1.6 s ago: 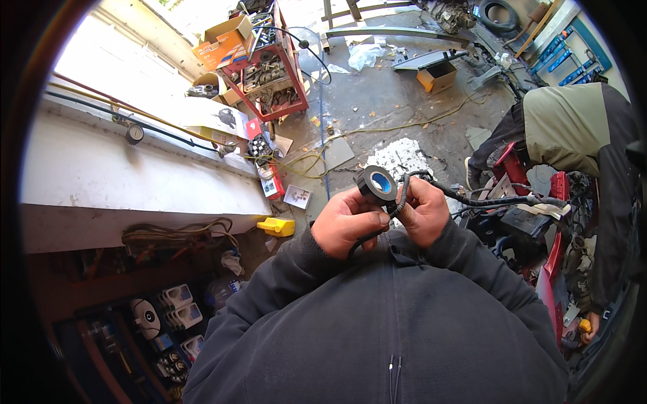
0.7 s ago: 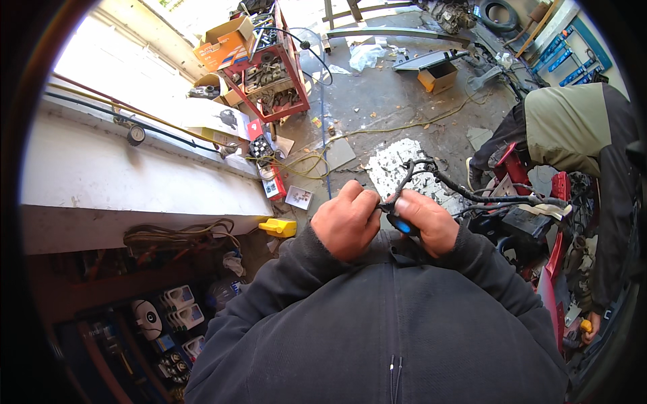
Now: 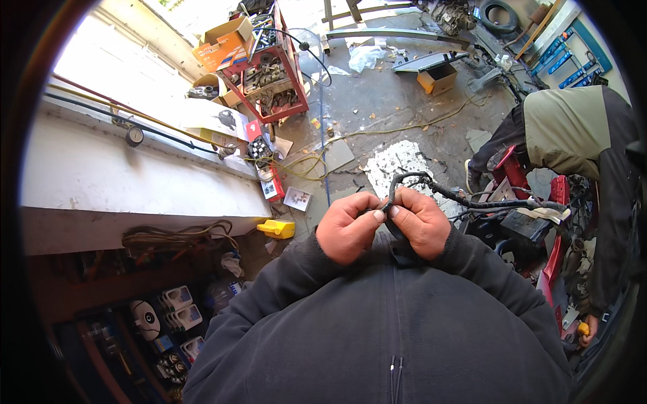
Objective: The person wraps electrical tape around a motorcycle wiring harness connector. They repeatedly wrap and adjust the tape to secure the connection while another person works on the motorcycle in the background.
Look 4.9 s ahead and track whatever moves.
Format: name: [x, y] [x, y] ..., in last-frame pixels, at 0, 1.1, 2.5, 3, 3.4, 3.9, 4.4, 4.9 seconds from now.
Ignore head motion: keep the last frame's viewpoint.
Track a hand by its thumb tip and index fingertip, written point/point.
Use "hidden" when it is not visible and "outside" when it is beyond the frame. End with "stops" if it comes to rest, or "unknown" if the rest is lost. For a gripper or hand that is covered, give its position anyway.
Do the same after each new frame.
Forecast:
black electrical tape roll: [395, 227] [408, 205] [390, 177] [396, 204] [392, 195] [388, 187] [397, 208] [403, 213]
black wiring harness with connectors: [428, 181] [430, 179] [438, 166] [439, 170] [432, 180] [442, 172] stops
left hand: [381, 215]/[384, 219] [374, 218]/[376, 214] [384, 225]/[385, 219] [382, 226]/[397, 207] [382, 221]/[381, 213] [386, 219]/[388, 221] [383, 209]/[387, 191] [372, 209]/[378, 199]
right hand: [388, 212]/[382, 211] [411, 215]/[410, 209] [388, 202]/[401, 192] [395, 232]/[389, 212] [399, 213]/[402, 220] [397, 204]/[388, 182] [408, 212]/[402, 195] [393, 227]/[395, 221]

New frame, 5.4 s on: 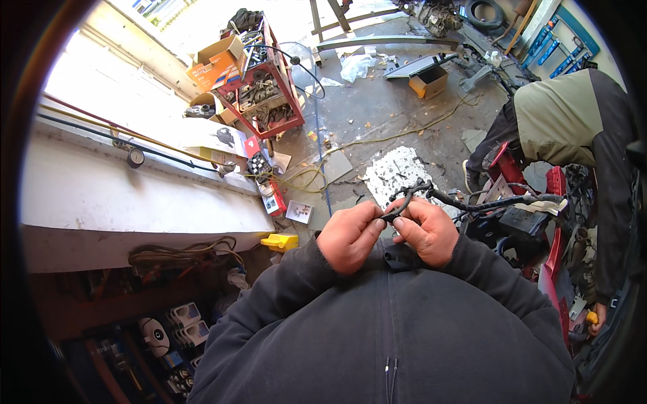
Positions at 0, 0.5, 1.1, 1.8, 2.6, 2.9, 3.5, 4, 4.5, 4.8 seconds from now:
black electrical tape roll: [387, 211] [379, 204] [404, 223] [399, 193] [418, 208] [399, 225] [393, 220] [388, 214] [385, 193] [380, 177]
black wiring harness with connectors: [428, 190] [439, 180] [423, 187] [442, 179] [482, 213] [434, 193] [487, 208] [411, 189] [482, 206] [498, 204]
left hand: [384, 223]/[380, 223] [384, 219]/[395, 225] [376, 216]/[376, 212] [386, 216]/[388, 228] [391, 222]/[391, 216] [386, 220]/[374, 218] [378, 220]/[369, 224] [366, 205]/[369, 207] [386, 215]/[372, 214] [383, 211]/[375, 210]
right hand: [395, 220]/[397, 226] [398, 217]/[398, 193] [404, 242]/[407, 229] [398, 217]/[391, 196] [408, 221]/[414, 215] [395, 239]/[395, 225] [364, 200]/[380, 197] [403, 231]/[401, 216] [395, 195]/[397, 188] [378, 179]/[382, 184]

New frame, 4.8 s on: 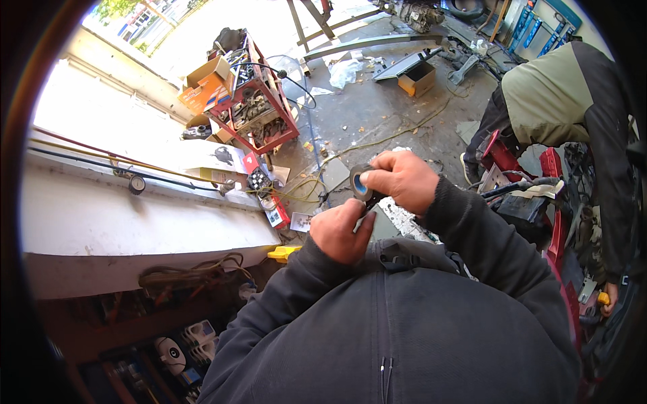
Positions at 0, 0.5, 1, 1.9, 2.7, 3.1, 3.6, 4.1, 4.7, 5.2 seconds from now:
black electrical tape roll: [365, 182] [381, 221] [385, 217] [392, 209] [385, 206] [385, 221] [386, 179] [382, 222] [391, 179] [374, 235]
black wiring harness with connectors: [487, 195] [424, 192] [495, 195] [463, 198] [475, 201] [491, 198] [462, 203] [444, 194] [469, 200] [445, 202]
left hand: [372, 216]/[364, 214] [361, 209]/[359, 216] [378, 226]/[374, 222] [354, 206]/[359, 210] [380, 222]/[365, 220] [389, 228]/[377, 228] [366, 202]/[368, 209] [382, 212]/[376, 203] [369, 203]/[367, 198] [381, 222]/[364, 217]
right hand: [362, 184]/[369, 189] [393, 240]/[387, 220] [360, 196]/[377, 199] [409, 220]/[397, 196] [405, 206]/[408, 196] [363, 209]/[385, 216] [388, 184]/[381, 184] [408, 232]/[397, 217] [396, 188]/[388, 186] [412, 235]/[399, 227]

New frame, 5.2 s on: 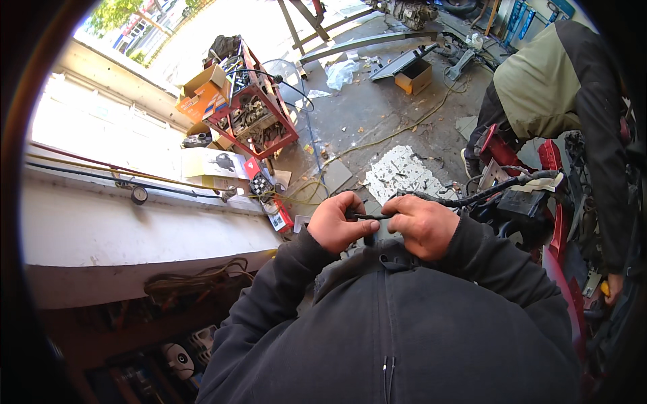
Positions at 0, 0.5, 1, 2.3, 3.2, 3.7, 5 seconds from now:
black electrical tape roll: [370, 236] [370, 193] [391, 229] [384, 207] [399, 228] [386, 209] [388, 202]
black wiring harness with connectors: [440, 201] [452, 197] [437, 197] [479, 199] [450, 200] [475, 196] [473, 194]
left hand: [377, 223]/[360, 219] [376, 222]/[362, 220] [368, 210]/[366, 223] [388, 226]/[375, 222] [379, 218]/[377, 211] [390, 225]/[377, 221] [394, 219]/[378, 216]
right hand: [408, 235]/[394, 228] [375, 193]/[382, 196] [404, 236]/[401, 228] [396, 208]/[404, 207] [412, 241]/[411, 229] [403, 203]/[408, 199] [423, 209]/[414, 204]

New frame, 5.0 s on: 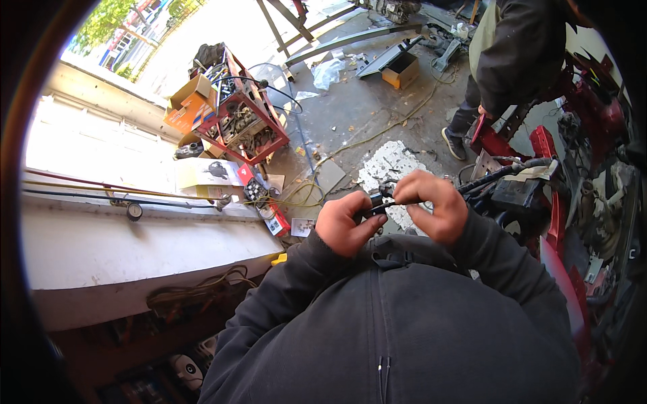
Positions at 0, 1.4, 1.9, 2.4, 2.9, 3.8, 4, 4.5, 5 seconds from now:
black electrical tape roll: [376, 203] [385, 201] [384, 182] [395, 218] [390, 207] [380, 187] [379, 187] [375, 187] [401, 180]
black wiring harness with connectors: [463, 189] [465, 189] [475, 182] [438, 191] [460, 191] [459, 198] [425, 199] [461, 195] [464, 194]
left hand: [383, 220]/[367, 217] [390, 221]/[378, 219] [384, 217]/[377, 216] [380, 199]/[383, 202] [387, 218]/[385, 201] [393, 206]/[394, 198] [386, 211]/[385, 204] [386, 205]/[387, 202] [391, 204]/[394, 186]
right hand: [411, 208]/[401, 204] [397, 194]/[400, 195] [389, 178]/[401, 180] [399, 233]/[407, 223] [410, 206]/[405, 194] [406, 193]/[406, 194] [437, 168]/[429, 172] [404, 209]/[398, 199] [403, 202]/[399, 182]

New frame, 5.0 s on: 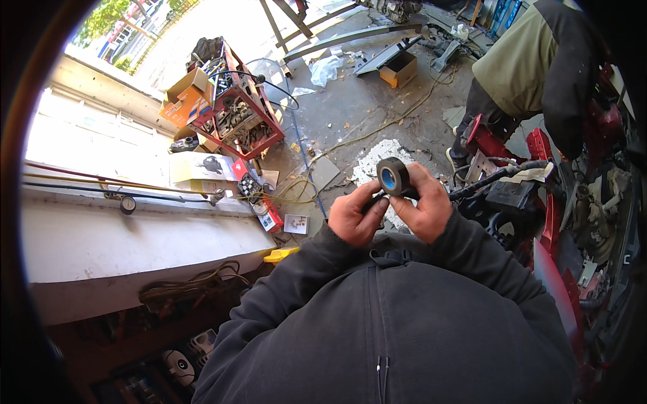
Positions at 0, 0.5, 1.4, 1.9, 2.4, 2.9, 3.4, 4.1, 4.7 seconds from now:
black electrical tape roll: [394, 178] [380, 207] [391, 232] [407, 213] [373, 216] [374, 176] [391, 156] [387, 182] [385, 181]
black wiring harness with connectors: [458, 194] [439, 198] [433, 205] [426, 181] [410, 164] [390, 163] [371, 180] [368, 194] [370, 199]
left hand: [384, 202]/[387, 183] [374, 215]/[386, 211] [386, 220]/[381, 222] [368, 187]/[362, 184] [371, 157]/[368, 174] [314, 179]/[331, 176] [291, 228]/[322, 224] [324, 273]/[315, 239] [327, 268]/[327, 243]
right hand: [396, 200]/[392, 180] [382, 237]/[384, 220] [378, 232]/[387, 240] [406, 211]/[398, 223] [367, 229]/[366, 228] [378, 179]/[369, 179] [393, 150]/[385, 152] [390, 177]/[384, 177] [389, 192]/[382, 182]

